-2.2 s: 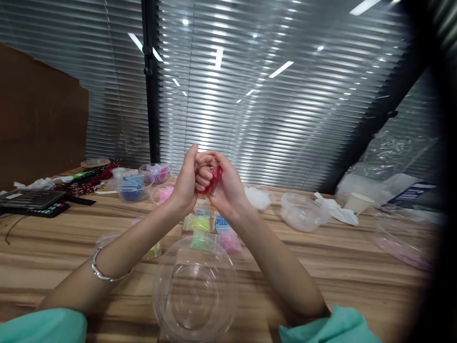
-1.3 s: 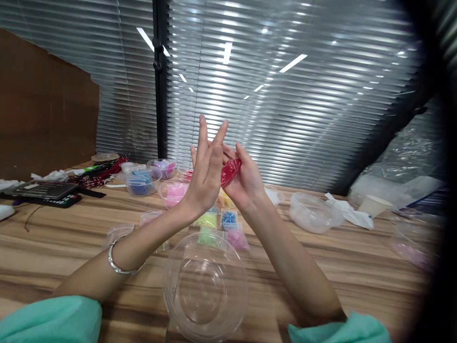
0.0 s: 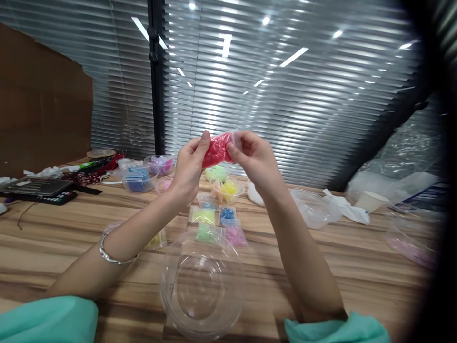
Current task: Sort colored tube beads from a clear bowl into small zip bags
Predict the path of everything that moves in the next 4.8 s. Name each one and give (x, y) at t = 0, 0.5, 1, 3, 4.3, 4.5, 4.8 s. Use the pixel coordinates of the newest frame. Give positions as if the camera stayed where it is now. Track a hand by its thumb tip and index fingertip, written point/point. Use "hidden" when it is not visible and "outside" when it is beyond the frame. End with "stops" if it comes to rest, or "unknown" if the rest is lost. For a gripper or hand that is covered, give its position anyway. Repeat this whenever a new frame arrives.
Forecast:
small zip bag of red tube beads: (218, 150) (216, 176) (196, 178) hidden hidden hidden (192, 163)
left hand: (211, 126)/(214, 147) (225, 157)/(232, 156) (208, 145)/(193, 164) unknown
right hand: (221, 144)/(227, 145) (231, 163)/(232, 162) (223, 167)/(226, 173) unknown

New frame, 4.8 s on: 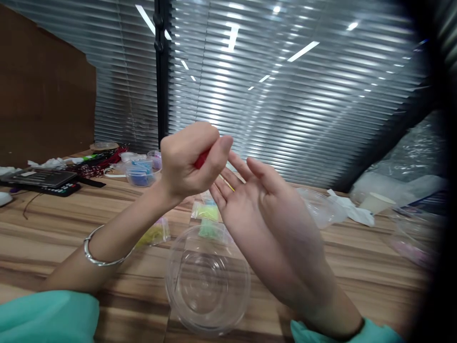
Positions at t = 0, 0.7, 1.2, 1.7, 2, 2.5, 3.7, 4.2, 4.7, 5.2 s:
small zip bag of red tube beads: (203, 158) (263, 148) (247, 159) (248, 164) (246, 164) (232, 157) (206, 174) (209, 176) (206, 170) (205, 181)
left hand: (233, 137)/(211, 167) (247, 156)/(267, 128) (235, 166)/(257, 123) (240, 175)/(259, 134) (241, 171)/(266, 134) (231, 142)/(237, 150) (210, 174)/(203, 181) (210, 182)/(202, 191) (207, 177)/(198, 186) (206, 177)/(195, 185)
right hand: (241, 154)/(233, 147) (265, 121)/(257, 126) (241, 126)/(236, 134) (256, 114)/(237, 152) (259, 113)/(246, 151) (216, 143)/(227, 134) (205, 178)/(203, 175) (208, 168)/(211, 165) (206, 184)/(207, 185) (206, 192)/(206, 191)

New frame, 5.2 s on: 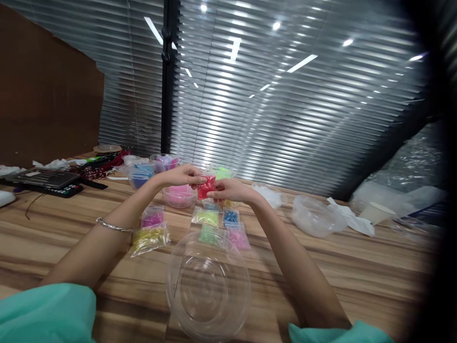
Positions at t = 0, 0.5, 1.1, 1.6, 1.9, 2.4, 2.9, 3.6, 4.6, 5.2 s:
small zip bag of red tube beads: (206, 186) (204, 189) (211, 178) (212, 186) (207, 187) (210, 181) (212, 180) (212, 194) (221, 178) (218, 176)
left hand: (208, 182)/(196, 190) (209, 185)/(199, 188) (210, 195)/(205, 199) (212, 199)/(202, 205) (218, 196)/(209, 199) (220, 197)/(213, 204) (222, 197)/(213, 208) (213, 190)/(213, 185) (217, 193)/(222, 168) (217, 178)/(218, 173)
right hand: (207, 197)/(207, 196) (204, 196)/(204, 194) (209, 180)/(212, 178) (213, 174)/(215, 171) (206, 176)/(208, 173) (211, 169)/(214, 171) (213, 167)/(217, 172) (219, 223)/(228, 222) (222, 184)/(227, 178) (217, 179)/(219, 173)

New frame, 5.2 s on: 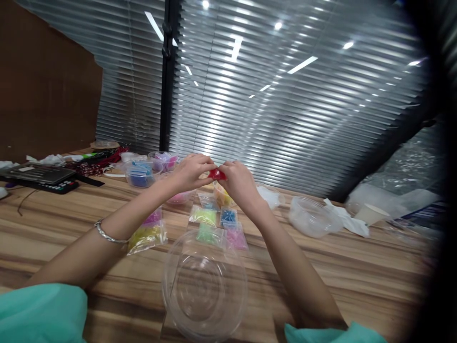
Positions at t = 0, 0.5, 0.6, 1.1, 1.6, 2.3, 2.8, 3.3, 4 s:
small zip bag of red tube beads: (217, 174) (217, 175) (217, 173) (212, 170) (213, 171) (211, 167) (209, 172) (208, 177) (216, 177)
left hand: (216, 176)/(217, 172) (214, 173)/(209, 177) (212, 171)/(209, 175) (210, 171)/(212, 168) (209, 170)/(212, 169) (208, 171)/(207, 167) (209, 174)/(208, 170) (210, 176)/(206, 179) (218, 176)/(208, 183)
right hand: (215, 178)/(218, 172) (213, 178)/(216, 170) (212, 177)/(215, 169) (211, 176)/(212, 168) (212, 177)/(213, 168) (215, 175)/(216, 165) (211, 179)/(213, 171) (211, 182)/(213, 174) (210, 180)/(210, 179)

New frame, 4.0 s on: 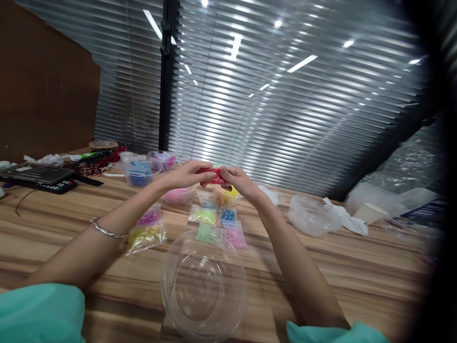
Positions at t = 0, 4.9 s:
small zip bag of red tube beads: (216, 176) (232, 185)
left hand: (218, 175)/(208, 183) (247, 183)/(258, 175)
right hand: (210, 180)/(209, 179) (231, 157)/(221, 151)

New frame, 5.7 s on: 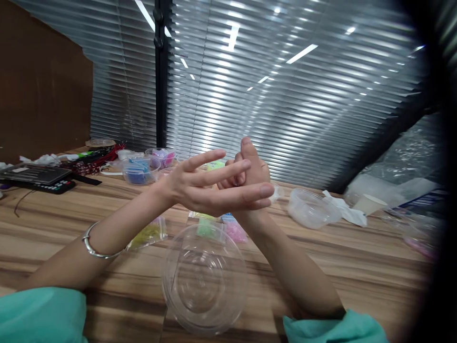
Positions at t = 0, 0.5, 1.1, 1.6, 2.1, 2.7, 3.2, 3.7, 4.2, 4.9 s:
small zip bag of red tube beads: (229, 162) (228, 151) (217, 165) (211, 163) (215, 157) (213, 148) (207, 163) (206, 174) (208, 180) (209, 180)
left hand: (241, 190)/(269, 198) (227, 158)/(238, 141) (215, 171)/(211, 162) (211, 164)/(209, 147) (219, 157)/(212, 162) (214, 149)/(199, 165) (211, 152)/(193, 162) (214, 157)/(193, 167) (212, 163)/(194, 173) (216, 163)/(197, 175)
right hand: (241, 133)/(244, 176) (230, 140)/(225, 138) (212, 168)/(222, 159) (214, 158)/(212, 158) (216, 151)/(216, 147) (220, 147)/(218, 152) (210, 155)/(216, 164) (215, 153)/(224, 166) (214, 163)/(216, 171) (213, 157)/(226, 170)

